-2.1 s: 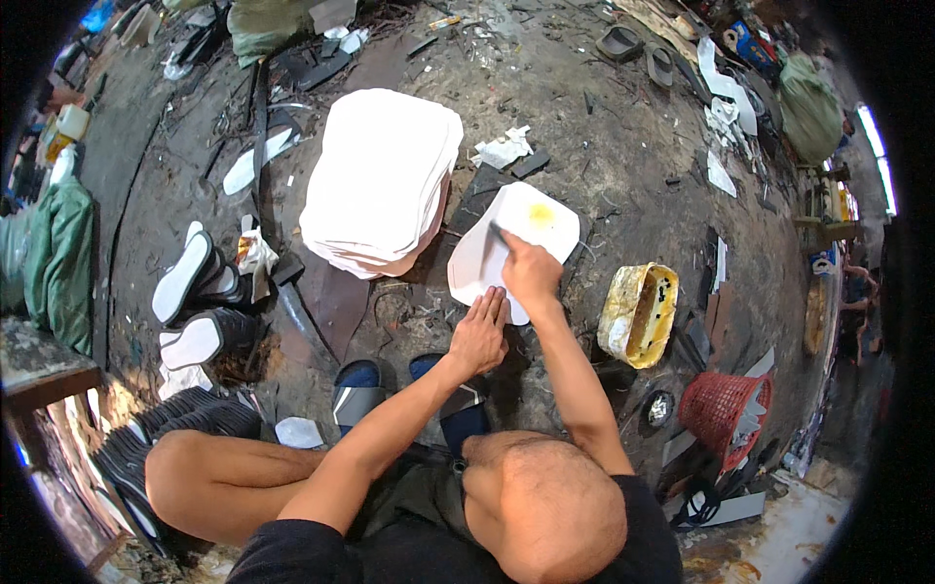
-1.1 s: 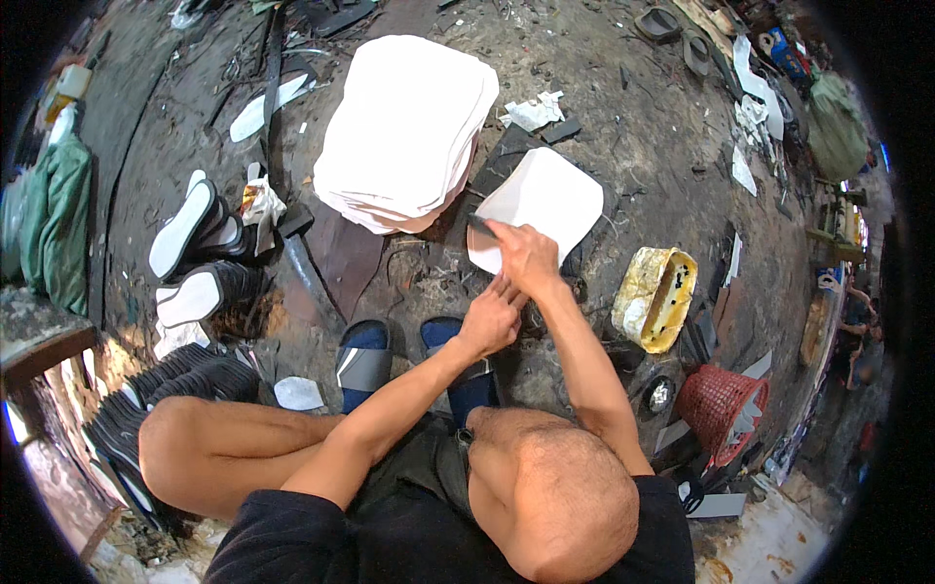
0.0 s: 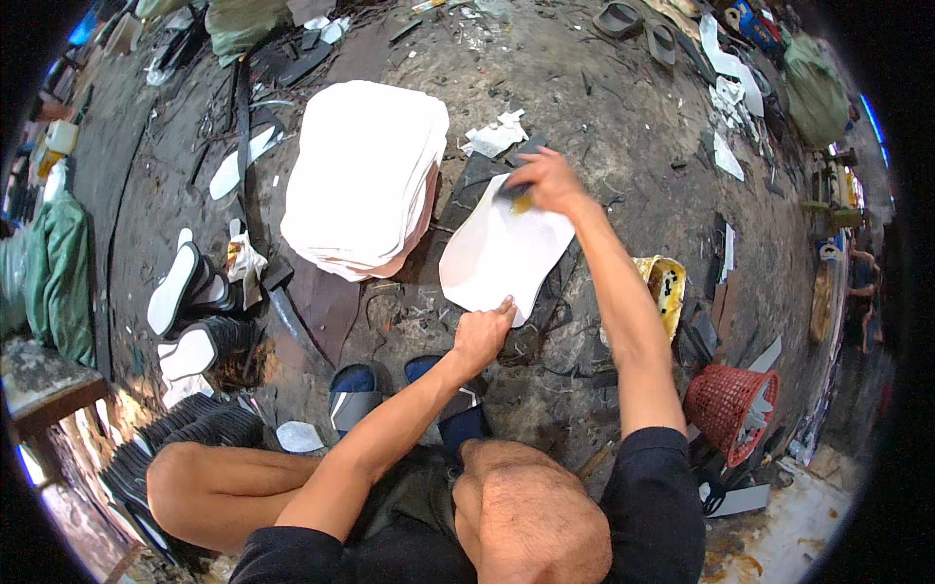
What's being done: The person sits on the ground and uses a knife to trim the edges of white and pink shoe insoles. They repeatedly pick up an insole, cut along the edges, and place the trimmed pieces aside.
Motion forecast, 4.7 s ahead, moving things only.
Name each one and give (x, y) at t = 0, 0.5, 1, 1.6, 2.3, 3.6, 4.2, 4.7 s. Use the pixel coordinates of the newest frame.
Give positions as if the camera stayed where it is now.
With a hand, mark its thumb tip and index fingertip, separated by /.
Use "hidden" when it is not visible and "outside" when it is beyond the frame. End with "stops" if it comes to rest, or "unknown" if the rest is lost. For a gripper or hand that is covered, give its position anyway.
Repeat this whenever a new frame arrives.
black glue scraper: (516, 190) (563, 253) (528, 205) (481, 304) (554, 324) (516, 212) (517, 202) (474, 300)
white insole sheet: (505, 251) (505, 251) (505, 251) (511, 242) (344, 161) (361, 168) stops
left hand: (497, 326)/(510, 307) (495, 321)/(508, 304) (495, 324)/(510, 299) (437, 272)/(432, 250) (286, 211)/(260, 192) (481, 321)/(495, 301) (477, 321)/(494, 294) (403, 302)/(408, 280)
right hand: (535, 184)/(513, 184) (580, 267)/(564, 248) (540, 215)/(531, 198) (504, 322)/(483, 307) (557, 338)/(563, 312) (537, 222)/(520, 204) (531, 211)/(525, 193) (499, 308)/(480, 299)

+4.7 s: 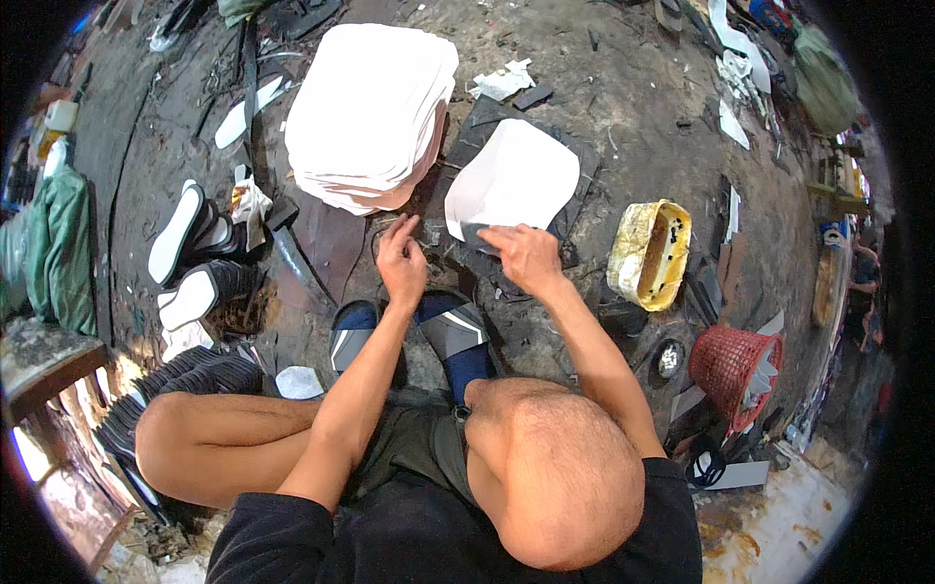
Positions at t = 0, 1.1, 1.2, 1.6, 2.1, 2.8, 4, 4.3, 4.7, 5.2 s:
black glue scraper: (479, 237) (617, 237) (651, 252) (598, 278) (616, 271) (674, 240) (668, 103) (545, 142) (511, 128) (445, 225)
white insole sheet: (513, 182) (517, 190) (518, 190) (506, 154) (364, 93) stops
left hand: (408, 239)/(413, 215) (483, 250)/(502, 222) (486, 246)/(506, 223) (497, 143)/(498, 132) (338, 187)/(326, 169) (483, 264)/(484, 236) (508, 280)/(496, 238) (525, 288)/(496, 243) (515, 290)/(501, 240) (522, 331)/(524, 310)
right hand: (504, 245)/(485, 236) (616, 250)/(622, 232) (647, 266)/(656, 249) (597, 287)/(611, 269) (623, 279)/(635, 266) (677, 243)/(692, 231) (683, 106)/(696, 84) (544, 152)/(560, 137) (527, 143)/(518, 122) (465, 247)/(451, 227)

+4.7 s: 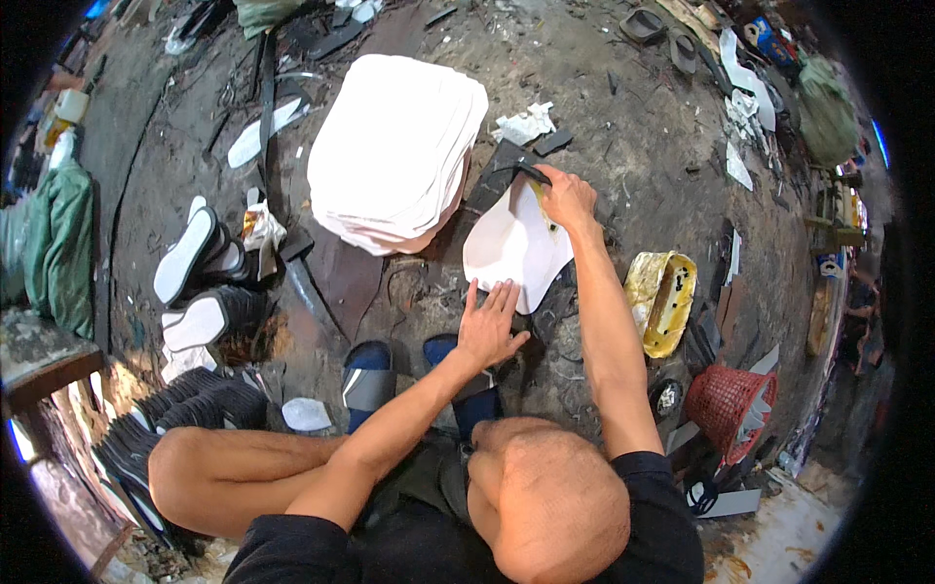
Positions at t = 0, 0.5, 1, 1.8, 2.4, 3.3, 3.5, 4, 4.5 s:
black glue scraper: (532, 174) (463, 269) (618, 174) (574, 198) (559, 211) (509, 324) (559, 318) (620, 265) (623, 258)
white insole sheet: (517, 245) (517, 245) (517, 245) (517, 245) (516, 248) (526, 108) (385, 104) (394, 139) (394, 139)
small black scrap: hidden hidden hidden hidden hidden (589, 133) (439, 100) (432, 109) hidden
left hand: (527, 334)/(516, 286) (530, 372)/(534, 353) (529, 335)/(539, 306) (530, 343)/(537, 307) (466, 265)/(449, 242) (423, 154)/(398, 132) (324, 146)/(306, 124) (418, 122)/(412, 114) (251, 123)/(241, 97)
right hand: (547, 190)/(539, 168) (482, 292)/(469, 272) (622, 185)/(624, 163) (591, 215)/(579, 192) (580, 226)/(565, 204) (528, 338)/(509, 319) (569, 338)/(570, 312) (608, 267)/(621, 242) (616, 277)/(629, 256)

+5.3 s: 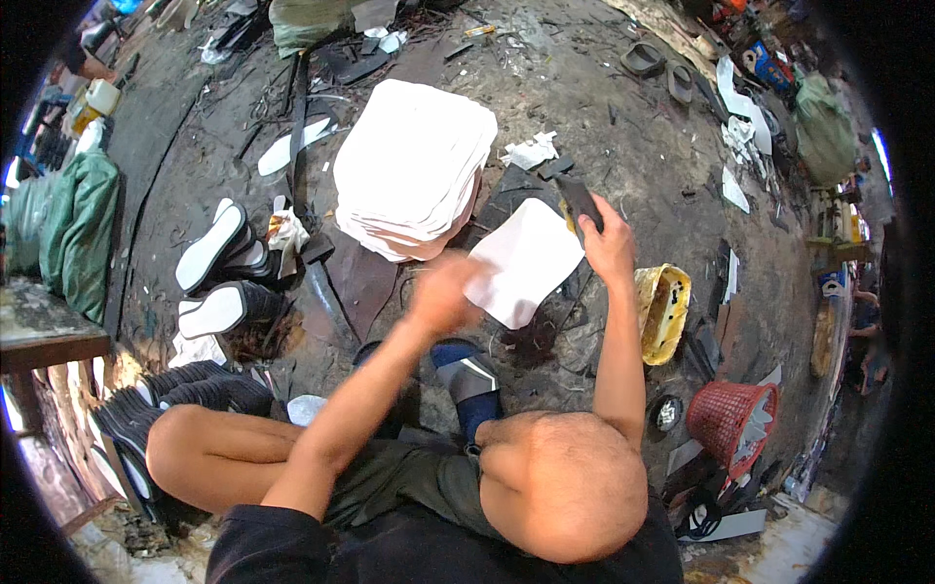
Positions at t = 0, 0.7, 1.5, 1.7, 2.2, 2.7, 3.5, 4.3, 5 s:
black glue scraper: (577, 203) (500, 240) (516, 190) (498, 209) (448, 299) (605, 192) (503, 262) (590, 206) (538, 250)
left hand: (480, 296)/(477, 269) (524, 338)/(503, 286) (497, 339)/(495, 300) (495, 337)/(495, 304) (504, 389)/(507, 375) (508, 333)/(511, 312) (444, 308)/(443, 293) (464, 300)/(428, 274) (481, 307)/(443, 290)
right hand: (585, 217)/(589, 193) (513, 257)/(508, 236) (528, 202)/(524, 183) (519, 221)/(508, 205) (465, 313)/(451, 297) (611, 203)/(612, 183) (532, 267)/(514, 259) (590, 216)/(590, 195) (563, 263)/(542, 245)

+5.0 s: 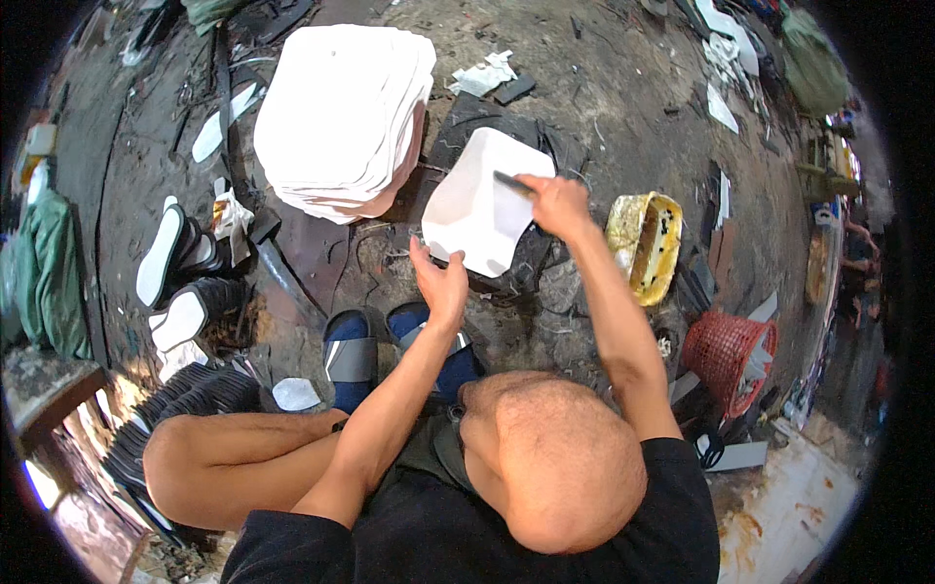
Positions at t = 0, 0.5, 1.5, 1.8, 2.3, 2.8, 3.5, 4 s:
black glue scraper: (513, 184) (477, 298) (650, 341) (675, 329) (667, 338) (599, 326) (619, 315) (636, 305)
white insole sheet: (485, 201) (486, 199) (516, 162) outside (342, 100) (333, 98) stops
yellow glue tub: (644, 247) (644, 247) (644, 247) (644, 247) (644, 247) (644, 247) (650, 234) (681, 213)
left hand: (456, 253)/(413, 239) (432, 235)/(414, 224) (491, 176)/(487, 166) outside (340, 197)/(337, 178) (206, 190)/(196, 182) (328, 324)/(353, 224) (191, 203)/(194, 193)
right hand: (542, 196)/(517, 178) (503, 293)/(483, 282) (644, 358)/(662, 336) (668, 347)/(687, 330) (660, 353)/(677, 339) (599, 328)/(602, 327) (598, 255)/(641, 268) (649, 281)/(682, 294)

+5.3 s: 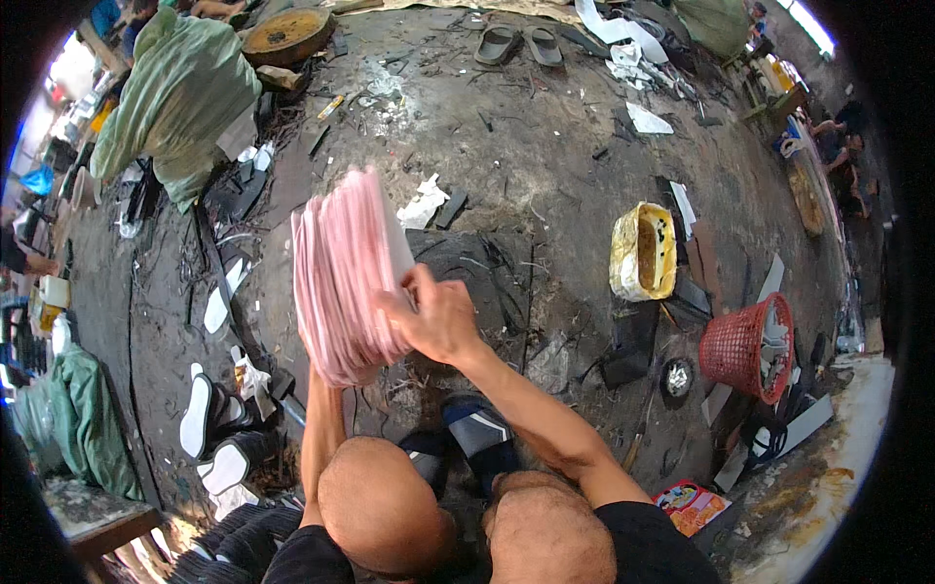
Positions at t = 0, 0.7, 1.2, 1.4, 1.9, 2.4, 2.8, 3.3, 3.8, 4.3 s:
stack of white and pink sheets: (351, 277) (456, 311) stops
red plastic basket: (748, 347) (748, 347) (748, 347) (748, 347) (748, 347) (750, 348) (810, 299) (596, 150) (589, 186) (589, 186)
left hand: (306, 290)/(334, 271) (374, 322)/(371, 291) (301, 371)/(284, 355) (300, 386)/(283, 371) (304, 395)/(289, 381) (310, 400)/(299, 385) (317, 400)/(308, 386) (342, 395)/(334, 381) (402, 326)/(393, 300) (394, 354)/(384, 332)
right hand: (381, 301)/(409, 284) (728, 399)/(749, 382) (746, 373)/(770, 331) (735, 361)/(769, 320) (740, 365)/(758, 341) (755, 387)/(752, 383) (825, 359)/(829, 349) (653, 176)/(654, 174) (583, 213)/(585, 137) (566, 215)/(552, 146)

